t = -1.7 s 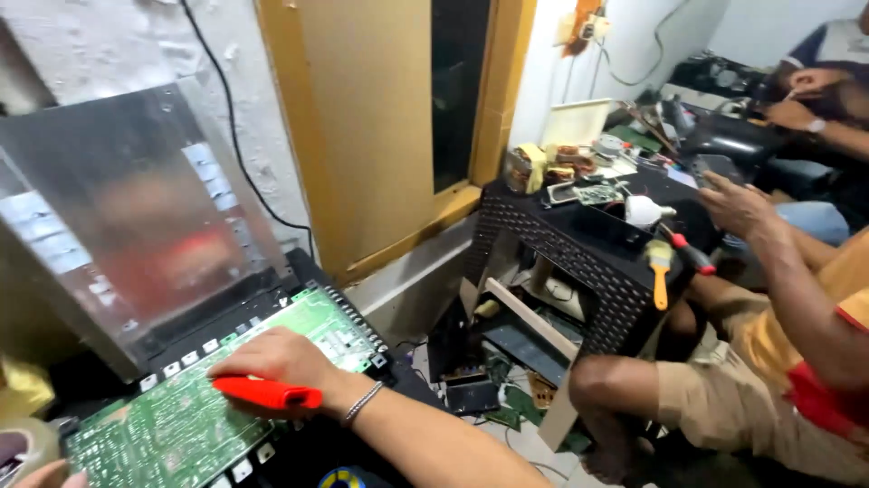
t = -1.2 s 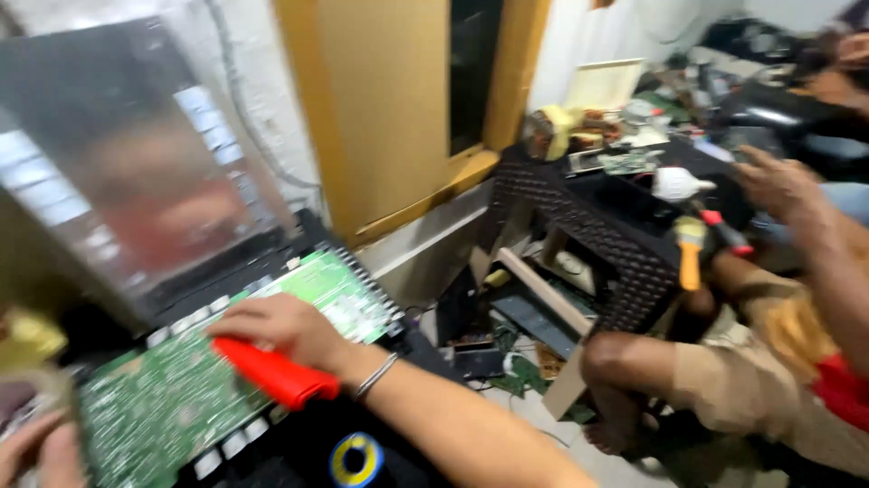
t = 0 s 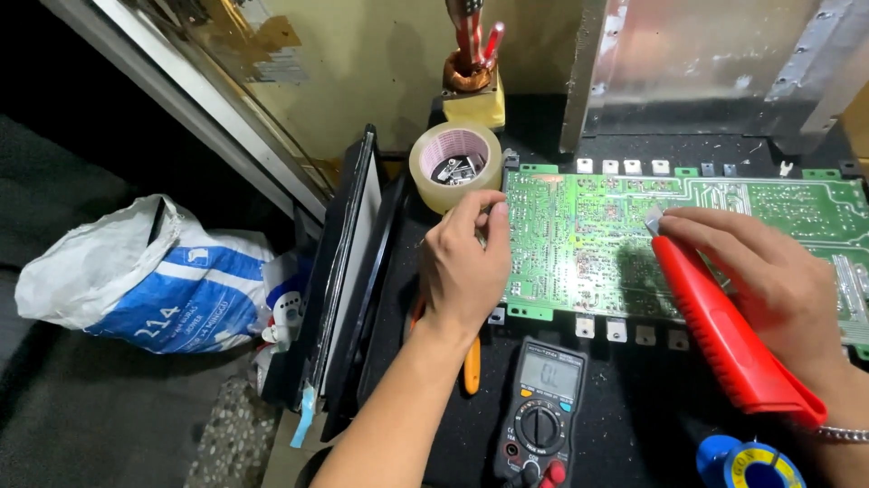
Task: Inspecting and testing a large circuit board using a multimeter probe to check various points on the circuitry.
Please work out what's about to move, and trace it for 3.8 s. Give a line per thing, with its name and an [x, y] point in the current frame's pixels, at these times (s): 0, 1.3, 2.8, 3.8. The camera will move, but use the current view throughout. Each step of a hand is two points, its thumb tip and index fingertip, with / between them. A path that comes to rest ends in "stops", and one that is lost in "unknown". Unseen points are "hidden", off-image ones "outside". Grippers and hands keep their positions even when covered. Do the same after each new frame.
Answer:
red utility knife: [730, 332] [816, 285] [755, 286] outside
left hand: [498, 208]/[502, 205] [502, 203]/[504, 197] [502, 204]/[506, 204] [524, 224]/[517, 221]
right hand: [675, 276]/[668, 219] [672, 273]/[651, 252] [633, 301]/[624, 295] outside

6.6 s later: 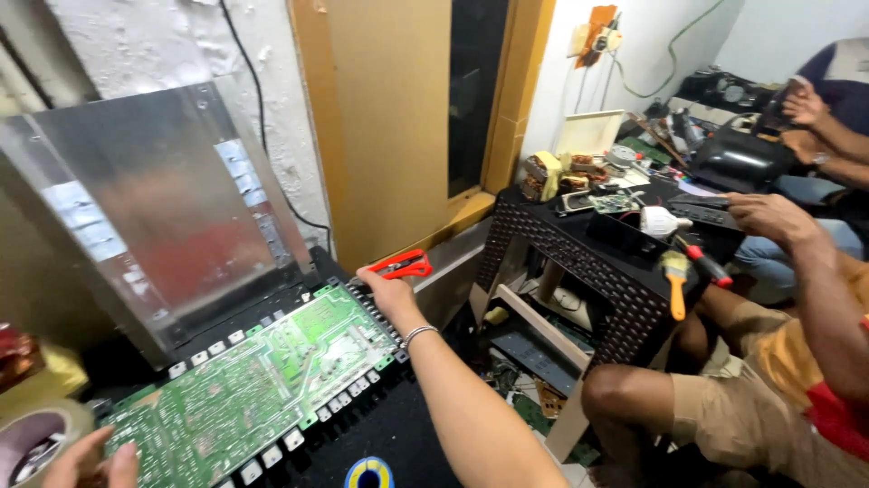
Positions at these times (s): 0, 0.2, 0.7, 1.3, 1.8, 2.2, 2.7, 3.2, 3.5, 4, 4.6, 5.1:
red utility knife: [398, 267] [405, 269] [419, 256] [392, 271] [393, 267] [392, 261] [392, 258] [383, 264] stops
left hand: [128, 445]/[112, 428] [124, 457]/[109, 438] [126, 460]/[123, 450] [141, 454]/[138, 447] [132, 454]/[132, 450] [129, 454]/[131, 452] [132, 455]/[130, 450] [130, 457]/[130, 452] [129, 457]/[130, 454] [133, 459]/[118, 447] [136, 453]/[115, 438] [136, 454]/[119, 440]
right hand: [355, 270]/[367, 279] [367, 269]/[374, 275] [369, 248]/[376, 255] [344, 276]/[343, 261] [351, 277]/[347, 266] [351, 285]/[345, 276] [354, 287]/[347, 280] [355, 282]/[342, 285] [354, 284]/[339, 287] [352, 286]/[339, 290] stops

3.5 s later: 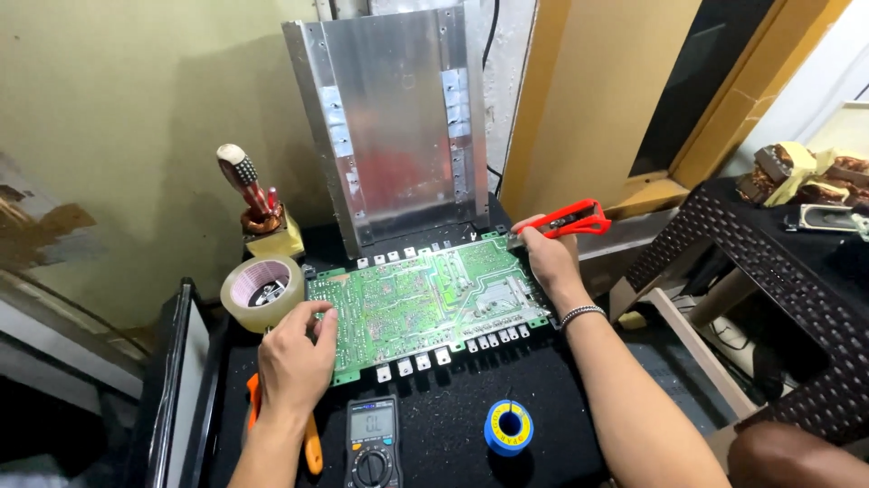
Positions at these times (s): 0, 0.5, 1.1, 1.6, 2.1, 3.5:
left hand: [330, 315]/[329, 313] [328, 318]/[319, 305] [327, 314]/[316, 298] [327, 315]/[318, 300] [330, 317]/[325, 305] [334, 316]/[332, 313]

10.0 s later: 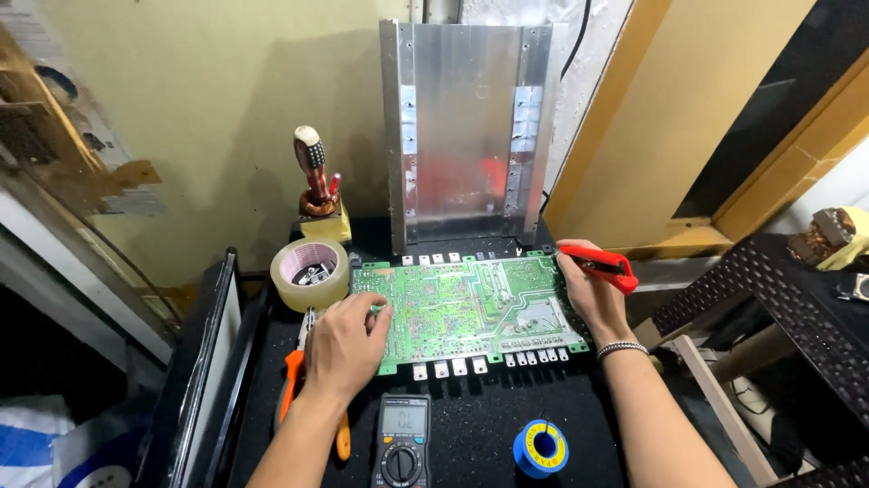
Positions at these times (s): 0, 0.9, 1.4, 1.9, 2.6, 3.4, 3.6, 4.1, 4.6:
right hand: [559, 258]/[557, 244] [558, 260]/[556, 244] [560, 254]/[556, 246] [561, 252]/[560, 243] [552, 267]/[551, 253] [549, 271]/[543, 257] stops

